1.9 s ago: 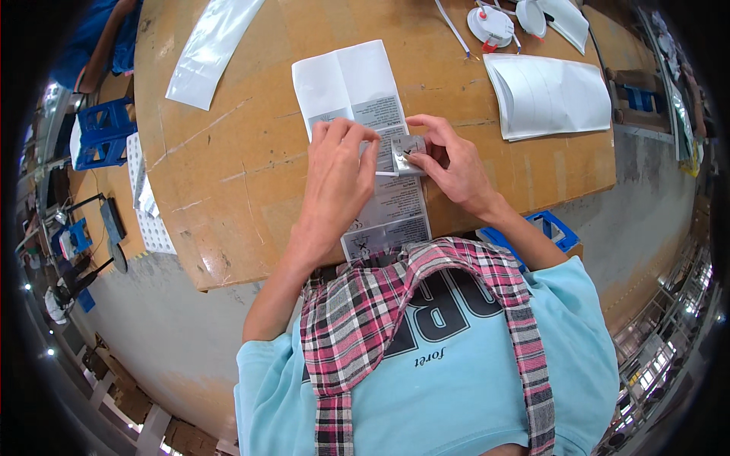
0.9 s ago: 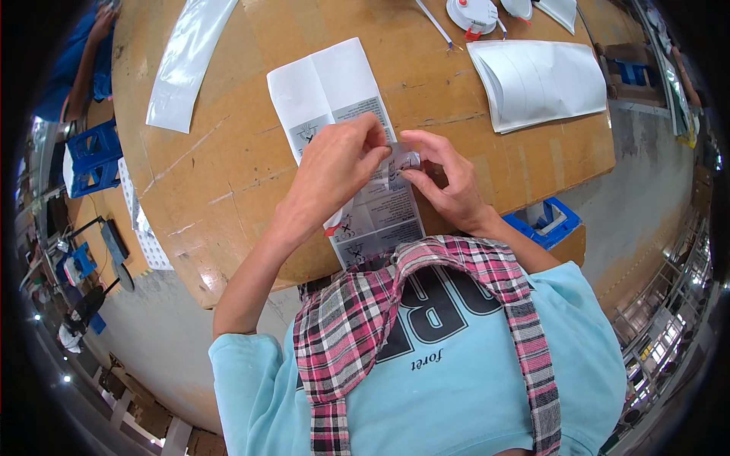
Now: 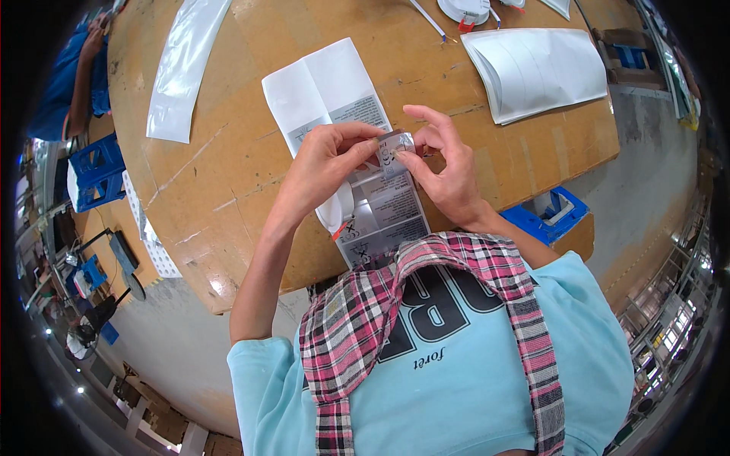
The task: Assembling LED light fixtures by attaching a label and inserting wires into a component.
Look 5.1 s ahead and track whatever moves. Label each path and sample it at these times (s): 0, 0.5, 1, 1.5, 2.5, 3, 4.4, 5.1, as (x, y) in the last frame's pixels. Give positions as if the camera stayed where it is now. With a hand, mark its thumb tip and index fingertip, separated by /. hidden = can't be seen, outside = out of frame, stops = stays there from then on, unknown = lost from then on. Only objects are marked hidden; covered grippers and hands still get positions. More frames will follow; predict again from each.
white round LED downlight with red clips and cable: (334, 206) (337, 210) (339, 211) (342, 217) (342, 218) (343, 215) (352, 189) (367, 212)
silver printed label: (395, 154) (394, 154) (396, 153) (398, 148) (370, 143) (374, 143) (337, 131) (351, 144)
left hand: (378, 144)/(385, 139) (377, 147)/(386, 140) (371, 150)/(387, 141) (380, 147)/(381, 144) (356, 147)/(359, 143) (353, 144)/(356, 138) (308, 125)/(314, 127) (312, 145)/(318, 142)
right hand: (402, 155)/(411, 108) (401, 154)/(409, 108) (401, 155)/(406, 107) (400, 157)/(405, 111) (382, 141)/(395, 106) (389, 115)/(382, 108) (361, 146)/(337, 107) (387, 144)/(370, 98)

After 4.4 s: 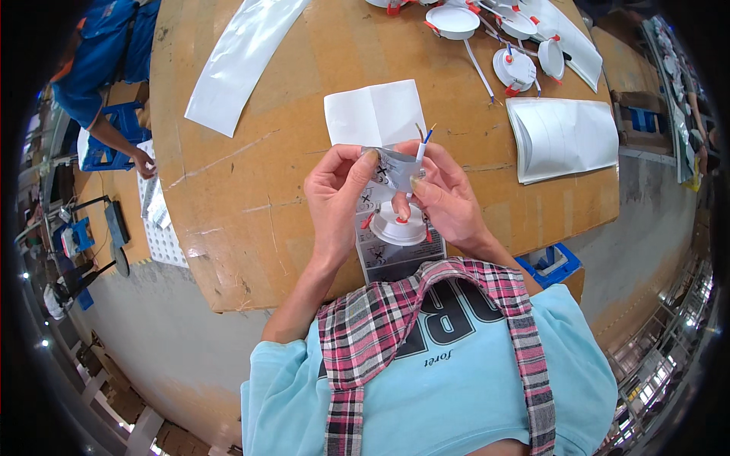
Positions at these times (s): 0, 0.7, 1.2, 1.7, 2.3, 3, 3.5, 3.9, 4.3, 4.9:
white round LED downlight with red clips and cable: (398, 225) (412, 249) (377, 135) (382, 91) (383, 119) (388, 108) (367, 128) (376, 118) (382, 121) (395, 100)
silver printed label: (395, 169) (409, 185) (364, 83) (375, 46) (363, 55) (367, 59) (366, 63) (369, 62) (375, 53) (403, 33)
left hand: (370, 157)/(373, 159) (375, 178)/(379, 176) (332, 78)/(343, 80) (360, 35)/(369, 39) (352, 49)/(355, 58) (377, 60)/(377, 57) (347, 51)/(354, 59) (364, 48)/(376, 49) (395, 71)/(396, 78) (422, 102)/(413, 81)
right hand: (414, 187)/(398, 146) (439, 192)/(433, 146) (393, 76)/(390, 65) (400, 31)/(400, 18) (375, 53)/(378, 58) (385, 48)/(388, 63) (367, 78)/(369, 70) (380, 53)/(391, 63) (393, 39)/(400, 57) (434, 9)/(426, 30)

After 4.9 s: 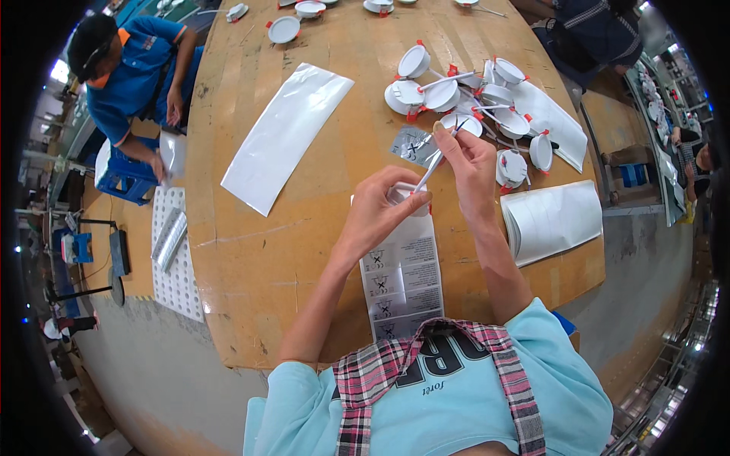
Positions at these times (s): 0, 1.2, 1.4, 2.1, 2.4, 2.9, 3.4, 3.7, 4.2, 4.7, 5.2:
white round LED downlight with red clips and cable: (403, 96) (403, 96) (404, 101) (378, 186) (377, 184) (372, 180) stops
silver printed label: (399, 253) (399, 253) (399, 253) (399, 253) (399, 253) (399, 253) (399, 253) (399, 253) (391, 260) (424, 269) (421, 210)
left hand: (425, 198)/(419, 180) (405, 91)/(394, 63) (414, 124)/(405, 85) (395, 194)/(371, 164) (394, 193)/(372, 161) (357, 220)/(335, 194) (364, 246)/(369, 253) (364, 246)/(370, 255) (372, 250)/(376, 261) (360, 245)/(361, 258) (390, 228)/(369, 185)
right hand: (437, 128)/(430, 143) (478, 115)/(467, 107) (439, 129)/(429, 126) (399, 101)/(374, 112) (395, 100)/(377, 100) (406, 120)/(409, 97) (391, 253)/(386, 241) (386, 254)/(383, 241) (386, 256)/(391, 248) (406, 277)/(412, 264) (409, 186)/(411, 161)

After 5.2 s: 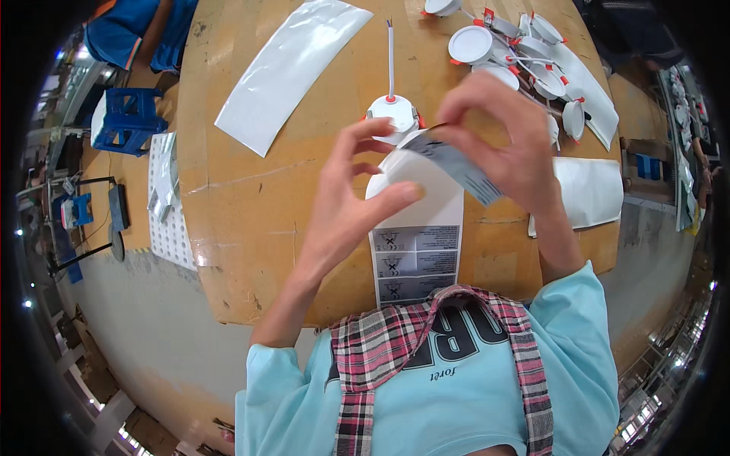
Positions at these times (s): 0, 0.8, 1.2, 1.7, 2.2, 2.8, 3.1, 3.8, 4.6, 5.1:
silver printed label: (454, 163) (395, 76) (391, 57) (391, 56) (395, 57) (395, 58) (395, 58) (394, 58) (394, 57) (400, 52)
left hand: (413, 181)/(389, 126) (374, 71)/(378, 75) (375, 47)/(373, 51) (376, 45)/(375, 53) (379, 47)/(379, 51) (378, 48)/(379, 52) (376, 48)/(377, 52) (376, 50)/(380, 50) (396, 57)/(382, 41) (413, 85)/(401, 73)
right hand: (443, 132)/(448, 102) (418, 76)/(417, 73) (410, 53)/(409, 50) (409, 50)/(408, 48) (412, 52)/(411, 49) (413, 53)/(411, 49) (412, 53)/(411, 49) (411, 55)/(410, 47) (411, 45)/(415, 40) (418, 39)/(421, 39)

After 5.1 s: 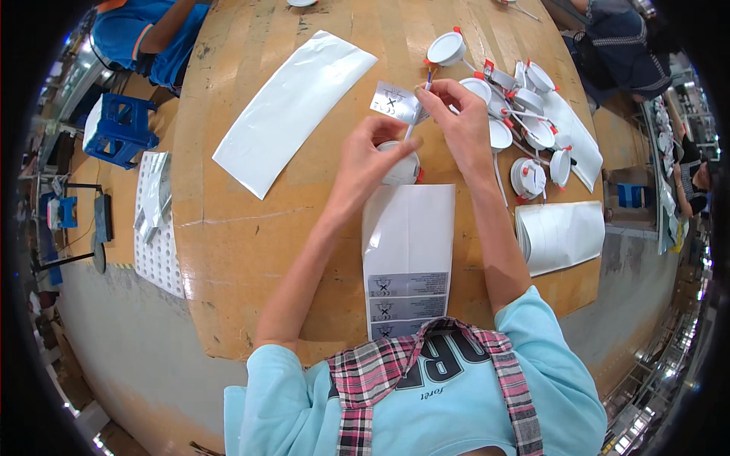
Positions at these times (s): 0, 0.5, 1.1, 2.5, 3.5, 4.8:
white round LED downlight with red clips and cable: (400, 165) (375, 143) (359, 211) (361, 241) (360, 230) (366, 245)
silver printed label: (401, 104) (425, 122) (422, 220) (420, 215) (424, 202) (430, 198)
left hand: (411, 137)/(399, 123) (385, 149)/(387, 147) (380, 236)/(383, 229) (413, 196)/(412, 188) (413, 188)/(413, 187) (408, 222)/(402, 226)
right hand: (420, 93)/(422, 92) (442, 131)/(446, 115) (442, 237)/(441, 225) (431, 231)/(437, 222) (433, 211)/(436, 200) (457, 187)/(451, 174)

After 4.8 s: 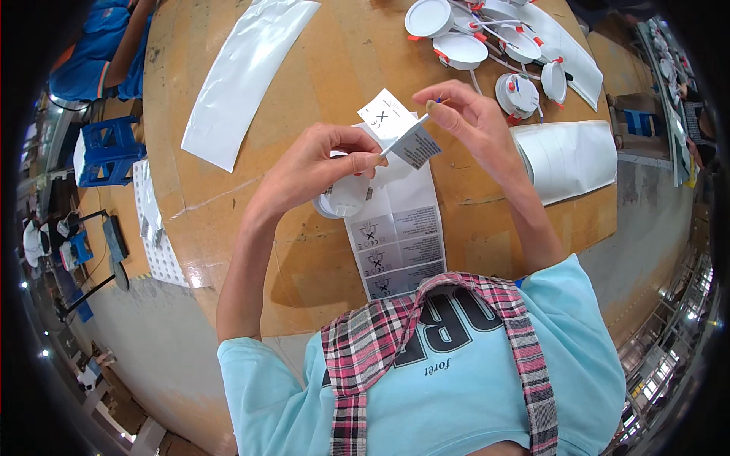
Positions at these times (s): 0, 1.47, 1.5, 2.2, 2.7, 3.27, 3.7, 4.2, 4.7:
white round LED downlight with red clips and cable: (342, 196) (358, 173) (357, 173) (362, 182) stops
left hand: (379, 162)/(377, 167) (400, 119)/(392, 113) (400, 120)/(392, 114) (392, 122)/(383, 120) (394, 119)/(386, 122) (394, 117)/(384, 118) (393, 114)/(385, 116) stops
right hand: (427, 113)/(423, 100) (408, 97)/(417, 113) (408, 97)/(416, 113) (419, 91)/(415, 120) (436, 81)/(410, 125) (425, 91)/(412, 126) (423, 92)/(411, 121) (409, 121)/(405, 118) (415, 125)/(409, 118)

